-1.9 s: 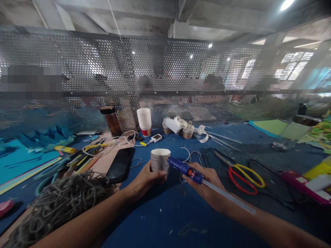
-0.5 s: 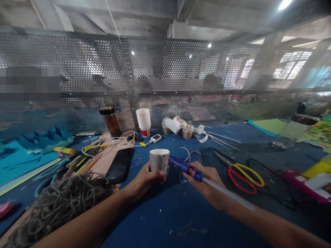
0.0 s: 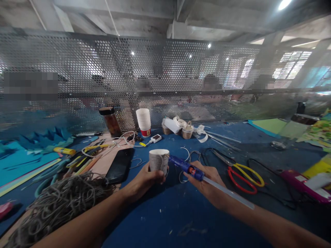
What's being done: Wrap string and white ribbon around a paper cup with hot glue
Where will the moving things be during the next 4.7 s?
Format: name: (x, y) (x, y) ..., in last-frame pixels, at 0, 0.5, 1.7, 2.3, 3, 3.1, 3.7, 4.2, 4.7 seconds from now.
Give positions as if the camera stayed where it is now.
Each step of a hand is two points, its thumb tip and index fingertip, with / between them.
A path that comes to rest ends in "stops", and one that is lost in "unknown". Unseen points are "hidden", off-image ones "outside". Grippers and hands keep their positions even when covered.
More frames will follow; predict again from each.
blue hot glue gun: (188, 169) (188, 168) (189, 166) (189, 166) (189, 169) (188, 169) (187, 170) (194, 154) (187, 153)
left hand: (165, 173)/(166, 167) (165, 173)/(167, 167) (161, 174)/(168, 168) (160, 175)/(166, 170) (163, 173)/(168, 168) (164, 174)/(167, 168) (165, 174)/(167, 171) (166, 173)/(167, 166) (158, 162)/(166, 163)
right hand: (187, 173)/(187, 172) (188, 173)/(188, 173) (189, 172)/(190, 172) (189, 170)/(191, 172) (187, 174)/(188, 174) (187, 174)/(189, 174) (187, 176)/(189, 177) (192, 160)/(192, 156) (196, 161)/(192, 152)

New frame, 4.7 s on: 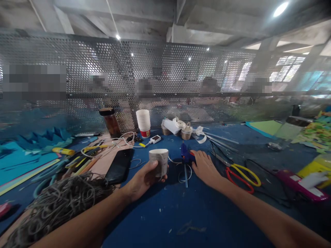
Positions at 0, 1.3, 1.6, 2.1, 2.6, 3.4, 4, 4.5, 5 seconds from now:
left hand: (158, 162)/(166, 163) (162, 165)/(167, 160) (162, 166)/(167, 162) (162, 167)/(168, 161) (162, 167)/(169, 161) (161, 167)/(169, 162) (161, 168)/(170, 160) (161, 170)/(171, 163) (156, 165)/(167, 159)
right hand: (195, 161)/(191, 152) (170, 163)/(170, 160) (171, 156)/(172, 158) stops

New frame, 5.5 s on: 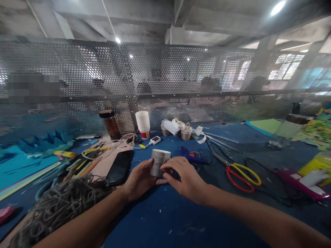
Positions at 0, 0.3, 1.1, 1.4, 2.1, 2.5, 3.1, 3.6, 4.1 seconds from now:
blue hot glue gun: (188, 156) (188, 156) (188, 156) (188, 156) (186, 152) (188, 152) (183, 152) (186, 150) (206, 139)
length of pale string: (166, 165) (163, 166) (168, 171) (180, 172) stops
right hand: (164, 175)/(161, 171) (164, 180)/(159, 175) (169, 168)/(166, 166) (191, 155)/(190, 152) (191, 155)/(188, 148) (191, 156)/(190, 151) (185, 157)/(180, 157) (189, 155)/(180, 154) (202, 144)/(198, 138)

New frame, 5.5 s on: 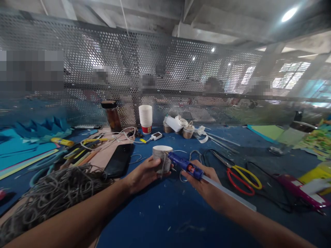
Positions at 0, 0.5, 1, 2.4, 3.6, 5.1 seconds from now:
blue hot glue gun: (186, 166) (186, 168) (186, 168) (189, 168) (192, 166) (194, 166)
right hand: (184, 173)/(184, 171) (183, 175)/(184, 171) (184, 175)/(185, 173) (186, 173)/(188, 172) (187, 172)/(190, 173) (188, 170)/(191, 174)

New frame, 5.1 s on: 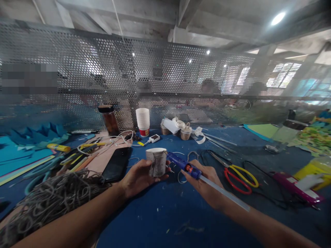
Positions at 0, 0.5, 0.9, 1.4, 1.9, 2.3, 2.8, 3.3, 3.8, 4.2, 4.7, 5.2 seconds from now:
blue hot glue gun: (185, 166) (187, 164) (198, 150) (185, 155) stops
length of pale string: (181, 170) (181, 170) (181, 170) (181, 170) (181, 170) (177, 165) (174, 164) (177, 168) stops
left hand: (151, 162)/(165, 157) (149, 161)/(165, 157) (150, 159)/(165, 157) (151, 160)/(165, 158) (153, 161)/(165, 158) (156, 164)/(164, 158) (157, 165)/(163, 155) (157, 162)/(166, 157) (162, 166)/(168, 160) stops
right hand: (185, 172)/(188, 175) (184, 170)/(188, 172) (194, 155)/(195, 153) (192, 161)/(188, 151) (191, 158)/(189, 148) (169, 166)/(172, 162) (167, 164)/(168, 164) (172, 154)/(172, 155) stops

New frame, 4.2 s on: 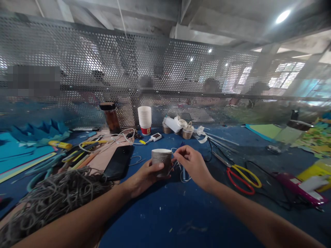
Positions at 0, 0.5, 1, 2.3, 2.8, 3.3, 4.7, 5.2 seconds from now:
left hand: (165, 164)/(172, 158) (164, 165)/(172, 158) (163, 166)/(172, 159) (161, 168)/(171, 159) (159, 162)/(169, 156) (160, 161)/(169, 157) (158, 158)/(168, 157) (158, 157)/(167, 157)
right hand: (175, 153)/(176, 155) (175, 153)/(176, 155) (175, 154)/(176, 155) (174, 154)/(175, 156) (174, 154)/(174, 152) (171, 160)/(172, 159) (184, 151)/(180, 147) (192, 157)/(190, 152)

